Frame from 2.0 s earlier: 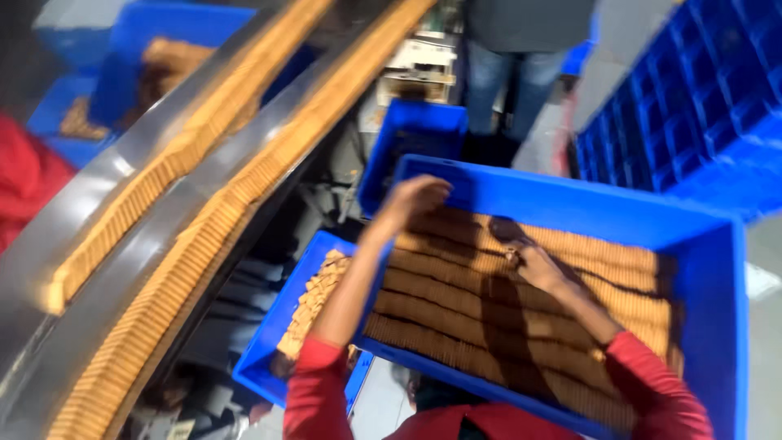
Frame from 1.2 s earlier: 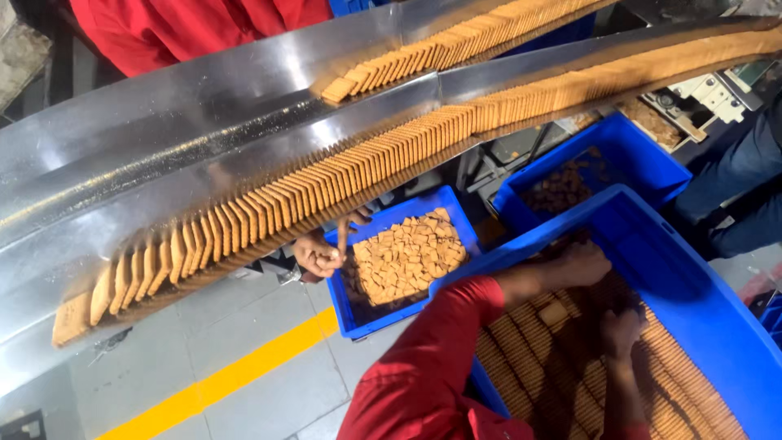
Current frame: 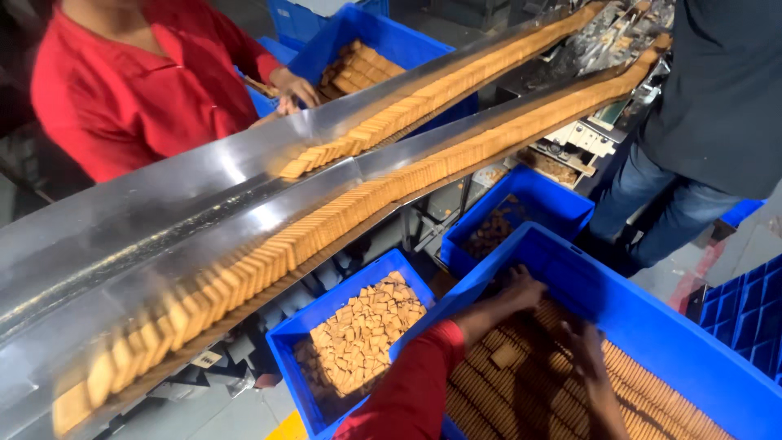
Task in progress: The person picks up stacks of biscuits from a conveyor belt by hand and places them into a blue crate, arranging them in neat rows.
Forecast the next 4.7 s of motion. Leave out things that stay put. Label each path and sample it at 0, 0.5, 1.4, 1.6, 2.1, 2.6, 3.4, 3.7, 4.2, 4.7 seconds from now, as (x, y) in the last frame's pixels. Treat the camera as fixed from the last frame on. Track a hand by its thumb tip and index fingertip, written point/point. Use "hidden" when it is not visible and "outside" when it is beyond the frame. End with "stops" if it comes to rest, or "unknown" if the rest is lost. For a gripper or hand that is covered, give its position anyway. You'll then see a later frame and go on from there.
short stack of biscuits: (552, 314) (497, 190) (49, 414) (108, 382) (196, 327) (217, 310) (313, 252) hidden hidden hidden
long stack of biscuits: hidden hidden hidden hidden hidden hidden hidden hidden (628, 391) (623, 409)
left hand: (543, 298)/(547, 290) (473, 158)/(458, 140) outside (52, 436)/(4, 411) (165, 368)/(118, 348) (184, 351)/(143, 330) (279, 297)/(234, 246) (496, 306)/(513, 258) (572, 354)/(568, 322) (571, 373)/(555, 352)
right hand: (559, 316)/(565, 304) (518, 193)/(518, 168) (150, 326)/(102, 340) (195, 294)/(189, 290) (287, 283)/(269, 262) (295, 272)/(245, 253) (387, 201)/(359, 180) (707, 299)/(712, 265) outside/(744, 439) outside

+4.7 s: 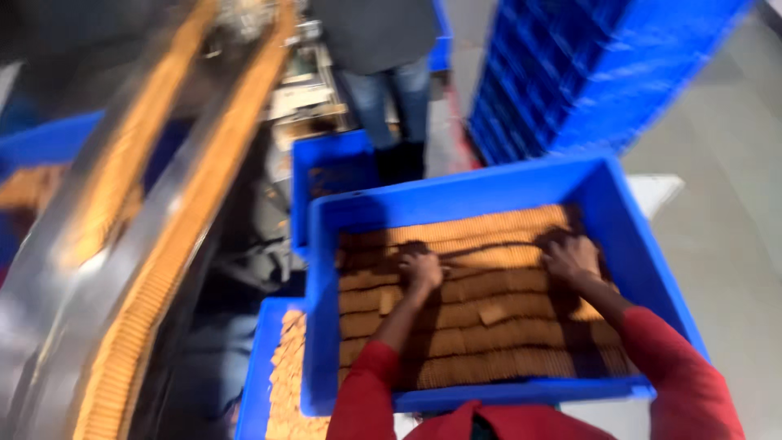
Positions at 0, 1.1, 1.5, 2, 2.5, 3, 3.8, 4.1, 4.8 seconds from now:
long stack of biscuits: (491, 258) (498, 266) (494, 265) (491, 254) (474, 296) (467, 303) (428, 248) (199, 311) outside
left hand: (449, 269)/(430, 265) (457, 275)/(443, 266) (454, 276)/(442, 266) (447, 265)/(436, 249) (428, 307)/(419, 294) (437, 336)/(422, 296) (359, 302)/(362, 268) outside/(49, 423) outside
right hand: (546, 260)/(551, 259) (529, 267)/(540, 249) (526, 269)/(539, 249) (533, 254)/(537, 237) (515, 291)/(516, 269) (499, 319)/(489, 278) (473, 255)/(461, 216) (273, 275)/(226, 240) (89, 428)/(87, 433)

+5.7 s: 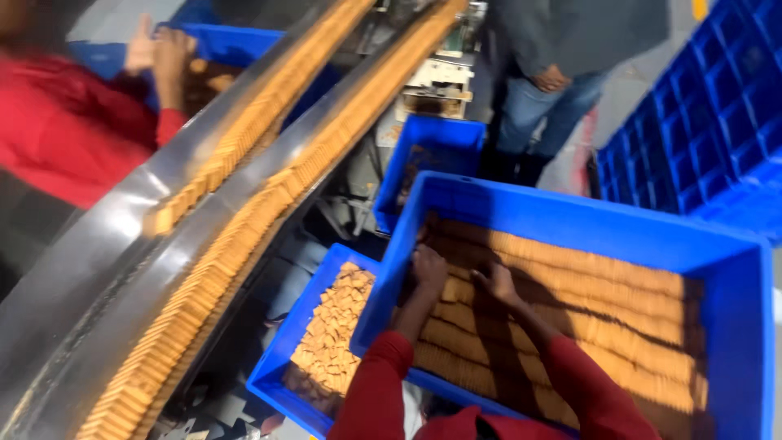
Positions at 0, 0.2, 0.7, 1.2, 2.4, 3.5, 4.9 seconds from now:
short stack of biscuits: (458, 269) (458, 265) (458, 255) (339, 143) hidden hidden hidden
left hand: (437, 254)/(425, 243) (440, 254)/(426, 245) (446, 260)/(444, 242) (305, 152)/(297, 136) (265, 133)/(238, 89) (549, 312)/(534, 290) (558, 313)/(562, 282)
right hand: (471, 273)/(479, 272) (465, 268)/(478, 266) (461, 265)/(469, 245) (359, 167)/(353, 129) (408, 119)/(407, 98) (614, 319)/(623, 301) (599, 333)/(606, 303)

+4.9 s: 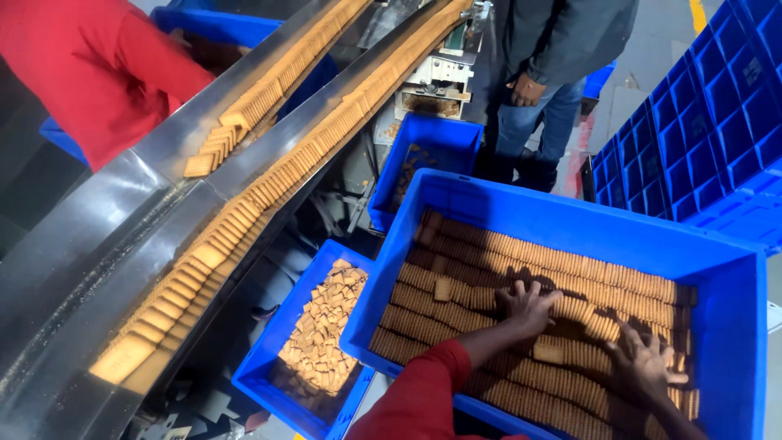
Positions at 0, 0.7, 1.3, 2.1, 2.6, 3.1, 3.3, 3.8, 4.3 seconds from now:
long stack of biscuits: (586, 320) (579, 303) (486, 196) outside (186, 267) (186, 267) (186, 267) hidden hidden
short stack of biscuits: hidden hidden hidden hidden hidden (446, 285) (454, 284) (461, 288) (470, 257)
left hand: (554, 320)/(562, 291) (543, 303)/(556, 275) (432, 206)/(438, 168) outside (113, 411)/(51, 371) (405, 261)/(402, 245) (422, 264)/(416, 248) (444, 288)/(444, 264) (446, 239)/(457, 226)
right hand: (595, 343)/(604, 315) (584, 332)/(610, 301) (512, 230)/(520, 180) (131, 281)/(115, 270) (273, 154)/(263, 155) (497, 260)/(498, 262) (477, 289)/(487, 286) (477, 306)/(485, 281) (494, 261)/(496, 246)

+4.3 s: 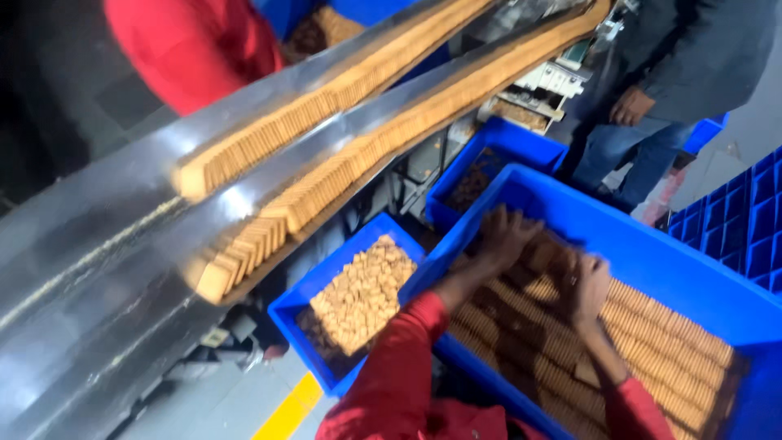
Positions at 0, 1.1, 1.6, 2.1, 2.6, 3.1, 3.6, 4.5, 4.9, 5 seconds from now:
short stack of biscuits: (546, 254) (235, 276) hidden hidden hidden hidden hidden hidden hidden hidden
long stack of biscuits: hidden hidden (621, 368) (597, 361) (589, 363) (604, 373) (604, 380) (619, 364) (645, 332) (649, 283)
left hand: (526, 231)/(540, 222) (189, 344)/(153, 283) (560, 312)/(561, 294) (546, 327)/(538, 321) (543, 327)/(538, 320) (555, 356)/(552, 333) (553, 366)/(562, 338) (561, 334)/(580, 326) (587, 294)/(597, 274) (574, 257)/(589, 240)
right hand: (567, 266)/(575, 251) (310, 203)/(297, 164) (716, 375)/(727, 365) (674, 402)/(678, 398) (635, 404)/(661, 397) (622, 413)/(647, 391) (622, 417)/(642, 390) (631, 395)/(653, 368) (671, 368)/(700, 334) (673, 327)/(701, 286)

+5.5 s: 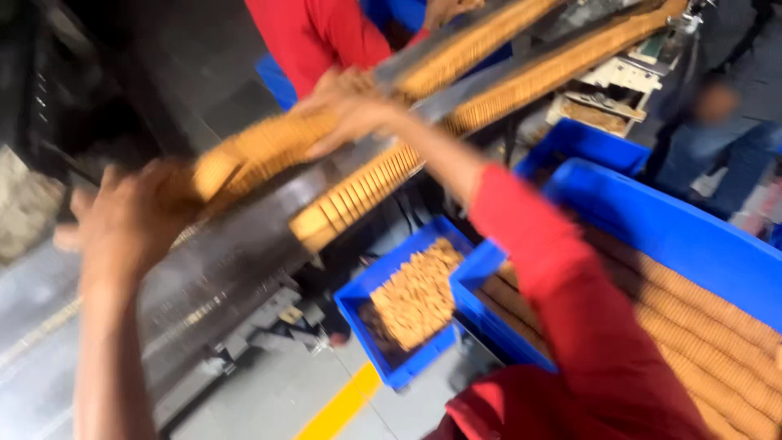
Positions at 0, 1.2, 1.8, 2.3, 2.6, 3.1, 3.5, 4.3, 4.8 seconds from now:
short stack of biscuits: hidden hidden (540, 270) (533, 272) (536, 273) (541, 273) (567, 267) (309, 209) (375, 161)
left hand: (204, 210)/(188, 166) (418, 258)/(418, 222) (519, 262)/(514, 259) (522, 271)/(525, 248) (525, 280)/(524, 256) (546, 292)/(546, 263) (555, 282)/(562, 252) (297, 239)/(288, 207) (356, 186)/(349, 164)
right hand: (321, 160)/(302, 121) (652, 85)/(659, 85) (572, 277)/(584, 253) (561, 280)/(563, 267) (555, 284)/(562, 279) (546, 290)/(557, 267) (573, 277)/(574, 262) (327, 178)/(312, 176) (401, 136)/(396, 136)

